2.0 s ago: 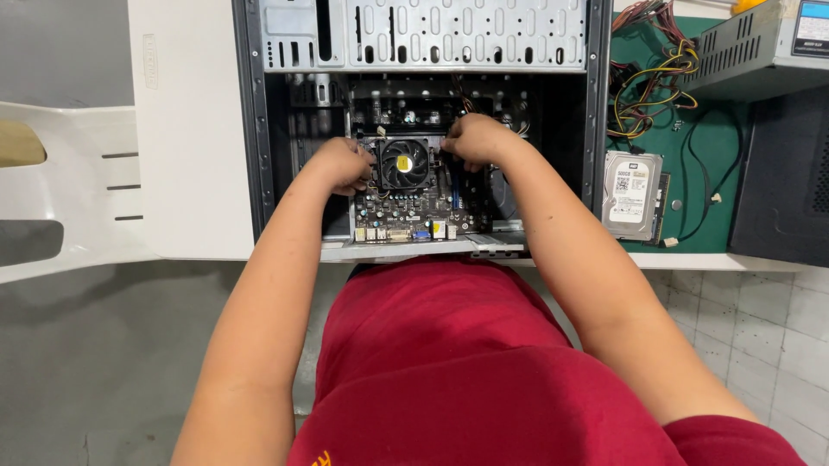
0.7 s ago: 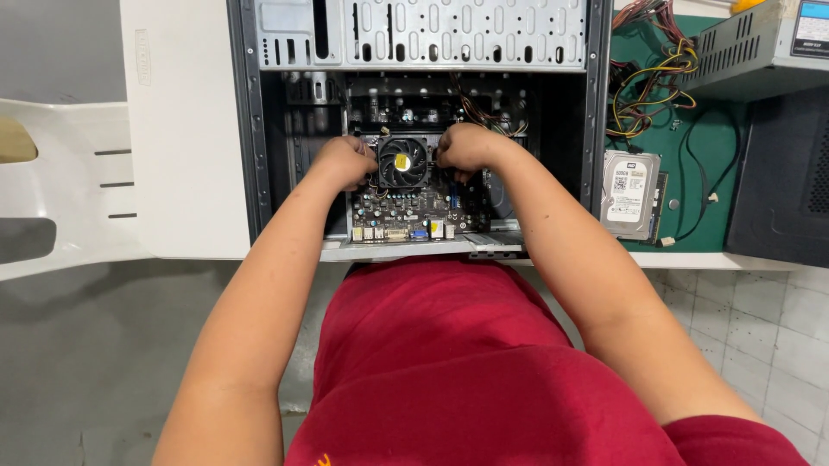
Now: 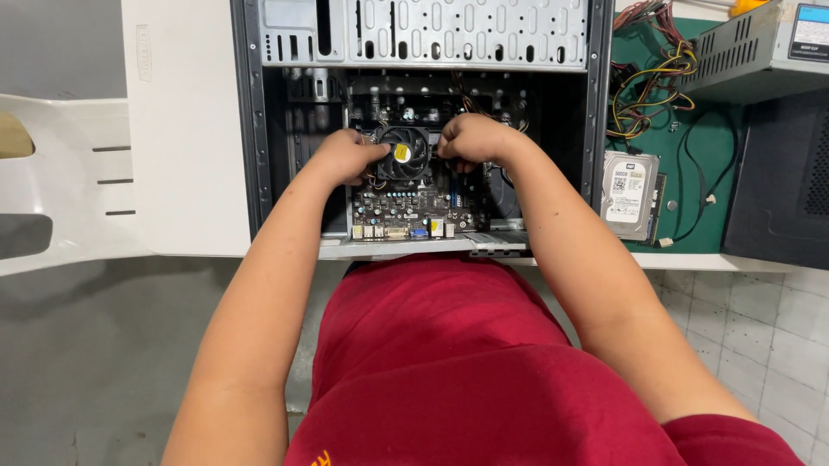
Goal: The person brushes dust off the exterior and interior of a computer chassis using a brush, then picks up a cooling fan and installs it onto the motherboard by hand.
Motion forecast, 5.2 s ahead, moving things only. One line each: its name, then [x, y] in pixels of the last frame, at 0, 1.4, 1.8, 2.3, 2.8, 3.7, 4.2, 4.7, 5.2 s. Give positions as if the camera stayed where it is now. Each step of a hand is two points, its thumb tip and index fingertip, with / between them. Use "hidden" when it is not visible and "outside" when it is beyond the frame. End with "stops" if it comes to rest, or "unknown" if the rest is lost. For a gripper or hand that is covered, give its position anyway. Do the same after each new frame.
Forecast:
left hand: [386, 148]/[372, 157] [385, 161]/[367, 167] [382, 161]/[363, 170] [380, 166]/[363, 167] [383, 164]/[365, 172] [392, 173]/[367, 175] [392, 180]/[367, 175] [386, 170]/[365, 169] [385, 170]/[364, 171]
right hand: [437, 150]/[444, 159] [423, 166]/[437, 169] [427, 164]/[435, 167] [430, 164]/[437, 164] [430, 164]/[438, 162] [423, 163]/[443, 163] [431, 135]/[448, 156] [446, 167]/[440, 155] [449, 169]/[444, 159]

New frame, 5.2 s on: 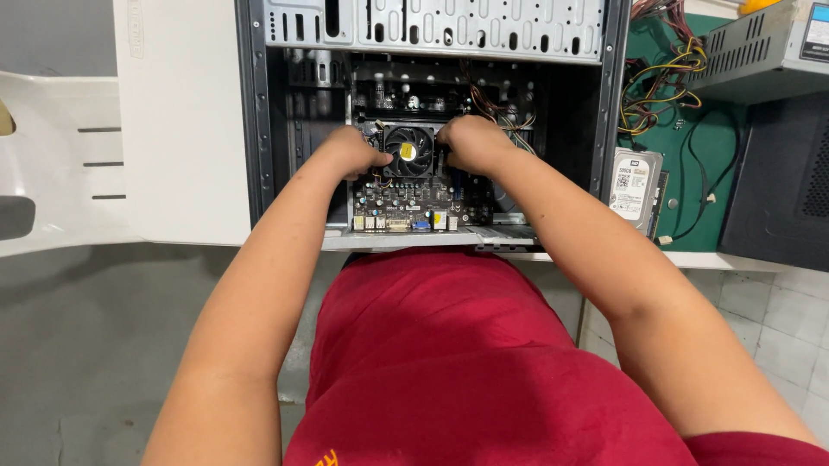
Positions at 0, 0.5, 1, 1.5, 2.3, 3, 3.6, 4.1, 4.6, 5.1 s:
left hand: [388, 159]/[365, 160] [386, 158]/[364, 156] [388, 153]/[364, 146] [388, 150]/[366, 152] [360, 143]/[360, 138] [379, 152]/[365, 155] [393, 127]/[363, 149] [390, 157]/[362, 155] [392, 157]/[366, 154] [396, 161]/[359, 157]
right hand: [453, 160]/[448, 150] [450, 158]/[446, 151] [445, 162]/[448, 159] [436, 154]/[441, 159] [437, 158]/[443, 160] [435, 154]/[441, 159] [445, 184]/[441, 154] [438, 178]/[445, 157] [428, 168]/[443, 160] [436, 177]/[449, 165]

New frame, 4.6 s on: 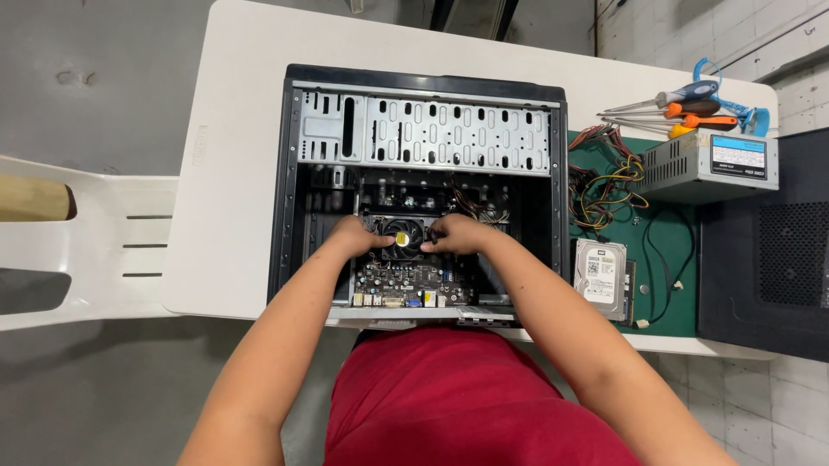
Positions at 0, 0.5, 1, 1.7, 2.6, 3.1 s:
left hand: [391, 242]/[370, 239] [393, 244]/[363, 242] [390, 237]/[362, 242] [384, 238]/[363, 245] [387, 227]/[364, 227] [372, 236]/[360, 231]

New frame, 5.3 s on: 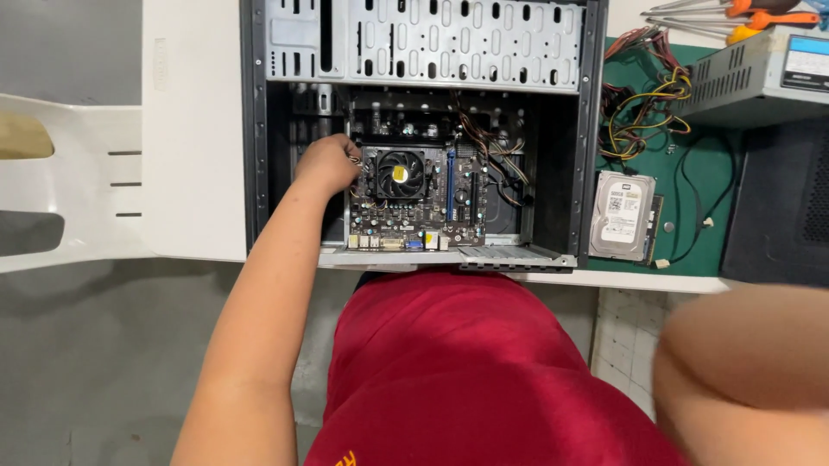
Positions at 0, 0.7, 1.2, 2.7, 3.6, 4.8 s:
left hand: [356, 170]/[358, 162] [368, 175]/[359, 176] [370, 179]/[361, 189] [343, 161]/[347, 155] [346, 168]/[354, 168] [356, 166]/[359, 161]

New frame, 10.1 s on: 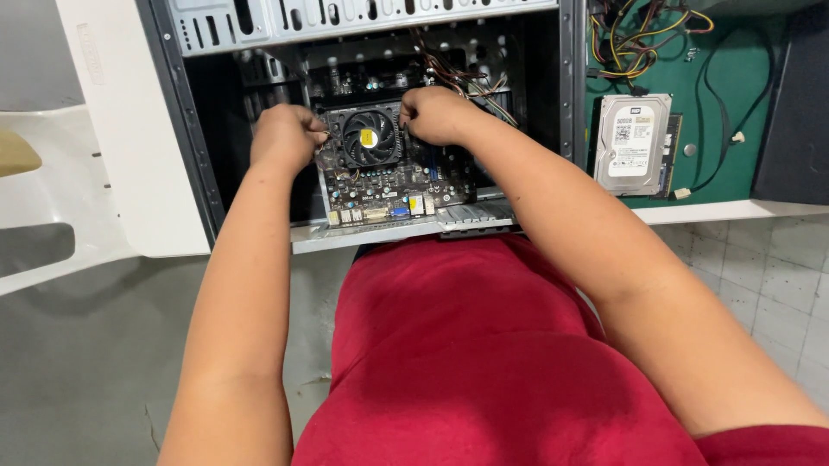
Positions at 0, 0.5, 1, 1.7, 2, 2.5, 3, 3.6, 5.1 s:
left hand: [322, 138]/[323, 135] [329, 138]/[325, 134] [326, 133]/[321, 134] [377, 175]/[355, 114] [374, 147]/[336, 107] [360, 134]/[327, 138] [363, 132]/[332, 125] [388, 166]/[374, 108] [389, 148]/[364, 91]
right hand: [413, 123]/[406, 130] [409, 125]/[405, 128] [430, 113]/[420, 113] [412, 144]/[407, 123] [413, 143]/[415, 135] [414, 146]/[418, 146] [405, 164]/[417, 149] [402, 165]/[410, 142] [458, 104]/[454, 72]

